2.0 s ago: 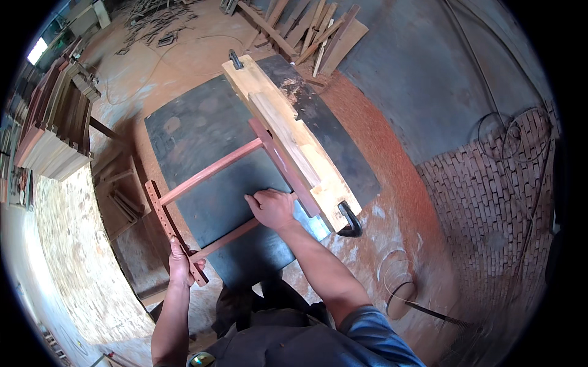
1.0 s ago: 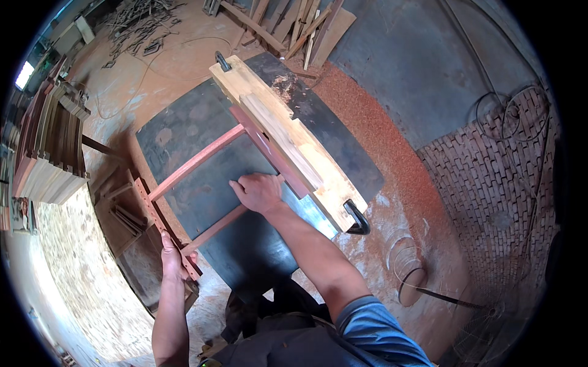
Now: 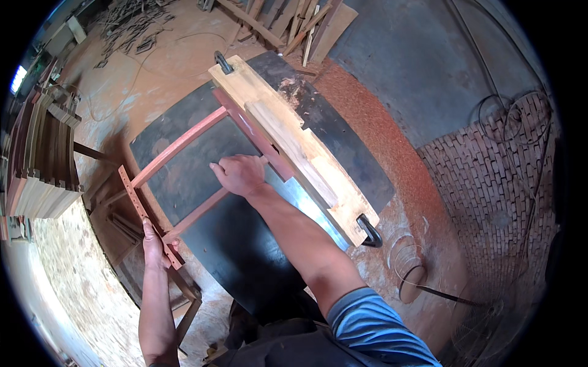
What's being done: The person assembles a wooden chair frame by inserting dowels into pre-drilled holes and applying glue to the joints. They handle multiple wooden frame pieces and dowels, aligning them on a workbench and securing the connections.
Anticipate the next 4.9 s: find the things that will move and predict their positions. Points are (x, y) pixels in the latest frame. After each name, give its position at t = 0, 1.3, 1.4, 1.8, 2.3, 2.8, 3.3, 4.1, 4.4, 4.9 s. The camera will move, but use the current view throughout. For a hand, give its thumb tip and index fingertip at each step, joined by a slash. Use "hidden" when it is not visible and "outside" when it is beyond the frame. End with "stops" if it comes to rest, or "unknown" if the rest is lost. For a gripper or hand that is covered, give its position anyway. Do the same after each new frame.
reddish wooden chair frame with white mark: (202, 174) (185, 156) (183, 157) (170, 231) (203, 355) outside outside outside outside outside
left hand: (144, 217)/(164, 224) (136, 193)/(152, 203) (143, 195)/(153, 205) (162, 299)/(170, 300) (256, 352)/(268, 349) outside/(282, 360) outside outside outside outside
right hand: (215, 166)/(228, 173) (200, 144)/(213, 149) (200, 147)/(211, 150) (190, 277)/(184, 266) outside outside outside outside outside (288, 364)/(280, 360)

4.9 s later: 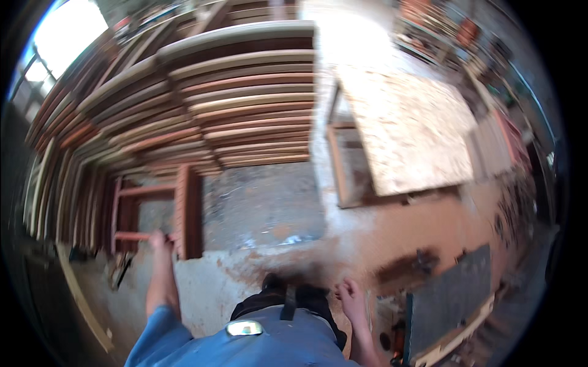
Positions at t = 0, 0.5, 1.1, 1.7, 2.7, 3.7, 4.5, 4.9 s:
reddish wooden chair frame with purple rail: (514, 138) (514, 138) (514, 138) (509, 136) (451, 244) (420, 304) (434, 299) (438, 295)
left hand: (161, 229)/(161, 230) (258, 205)/(250, 195) (487, 152)/(495, 143) (505, 147)/(507, 141) (463, 186)/(461, 177) (415, 264)/(400, 269) (426, 254)/(411, 268) (429, 250)/(415, 263)
right hand: (340, 287)/(342, 281) (389, 278)/(391, 271) (434, 293)/(429, 295) (448, 269)/(444, 271) (468, 300)/(465, 294) (420, 325)/(413, 330) (436, 318)/(429, 326) (440, 314)/(434, 322)

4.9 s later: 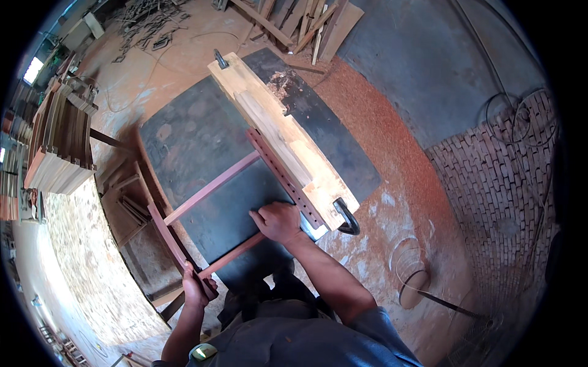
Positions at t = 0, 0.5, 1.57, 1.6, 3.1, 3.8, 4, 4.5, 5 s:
reddish wooden chair frame with purple rail: (230, 215) (222, 201) (202, 170) (202, 170) (188, 145) (183, 137) (182, 137) (184, 166) (196, 222)
left hand: (183, 262)/(205, 272) (175, 252)/(197, 261) (158, 219)/(176, 231) (157, 219)/(176, 230) (144, 191)/(161, 204) (141, 182)/(158, 193) (141, 181)/(158, 191) (147, 210)/(167, 221) (151, 254)/(167, 264)
right hand: (253, 213)/(268, 220) (244, 200)/(257, 207) (222, 168)/(235, 175) (221, 167)/(234, 174) (203, 140)/(215, 146) (198, 132)/(211, 137) (197, 130)/(210, 136) (207, 160)/(221, 167) (218, 237)/(230, 239)

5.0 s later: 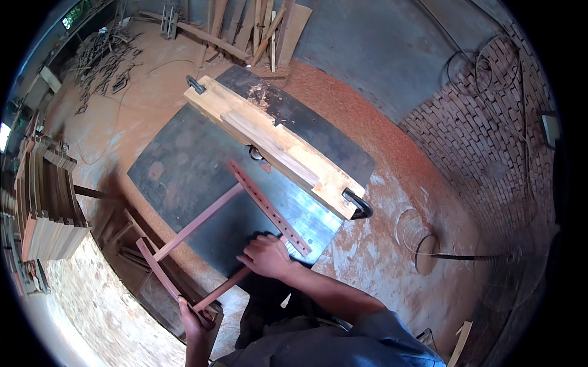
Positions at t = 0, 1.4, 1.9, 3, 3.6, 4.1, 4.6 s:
reddish wooden chair frame with purple rail: (219, 250) (219, 302) (201, 284) (287, 225) (253, 262) (238, 264) (250, 261)
left hand: (176, 297)/(195, 302) (148, 348)/(157, 347) (117, 337)/(125, 333) (391, 289)/(355, 228) (212, 327)/(220, 318) (212, 332)/(218, 330) (222, 301)/(223, 298)
right hand: (241, 259)/(254, 258) (285, 198)/(281, 183) (306, 235)/(302, 230) (315, 265)/(309, 243) (338, 218)/(327, 238) (304, 236)/(293, 252) (323, 270)/(319, 271)

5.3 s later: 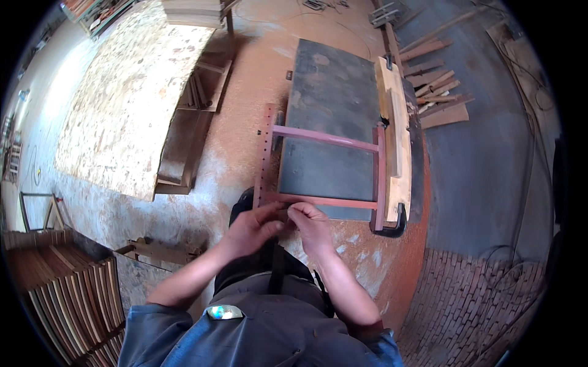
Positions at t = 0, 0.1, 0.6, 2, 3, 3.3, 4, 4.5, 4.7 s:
reddish wooden chair frame with purple rail: (323, 171) (323, 171) (323, 171) (325, 170) (330, 142) (330, 130) (332, 112) (332, 99) (333, 94)
small reddish wood chip: (286, 211) (274, 213) (149, 174) hidden hidden hidden hidden hidden hidden
left hand: (278, 220)/(281, 210) (272, 222)/(275, 217) (146, 175)/(149, 176) (256, 178)/(250, 187) (260, 142)/(254, 155) (261, 130)/(255, 144) (267, 106)/(261, 121) (271, 92)/(265, 107) (272, 85)/(268, 101)
right hand: (293, 208)/(289, 209) (280, 211)/(275, 213) (325, 198)/(326, 195) (339, 183)/(340, 191) (340, 150)/(343, 161) (339, 139)/(343, 150) (340, 117)/(344, 128) (340, 103)/(343, 114) (340, 97)/(344, 109)

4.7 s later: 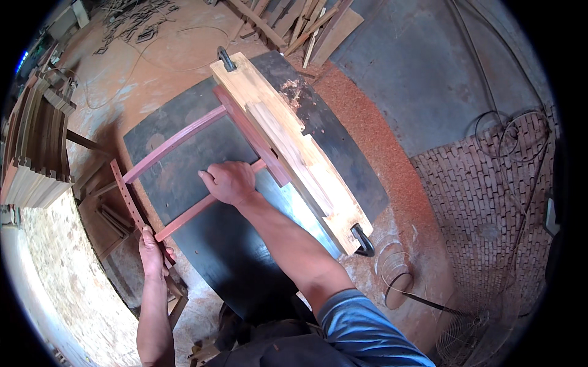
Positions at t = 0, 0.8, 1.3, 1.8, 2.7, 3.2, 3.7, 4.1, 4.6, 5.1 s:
reddish wooden chair frame with purple rail: (196, 172) (178, 145) (128, 200) (111, 318) (139, 331) (138, 335) (146, 333) (151, 337) (156, 341) (159, 341)
small reddish wood chip: hidden hidden hidden (152, 341) outside outside outside outside stops
left hand: (144, 224)/(156, 233) (133, 194)/(144, 203) (92, 265)/(96, 253) (161, 350)/(158, 348) outside outside outside outside outside outside
right hand: (203, 174)/(217, 180) (186, 141)/(200, 146) (153, 240)/(153, 224) (143, 335)/(137, 330) (154, 349)/(154, 342) (156, 357)/(152, 339) (165, 355)/(161, 339) (170, 357)/(167, 343) (176, 360)/(173, 345) (181, 359)/(176, 343)

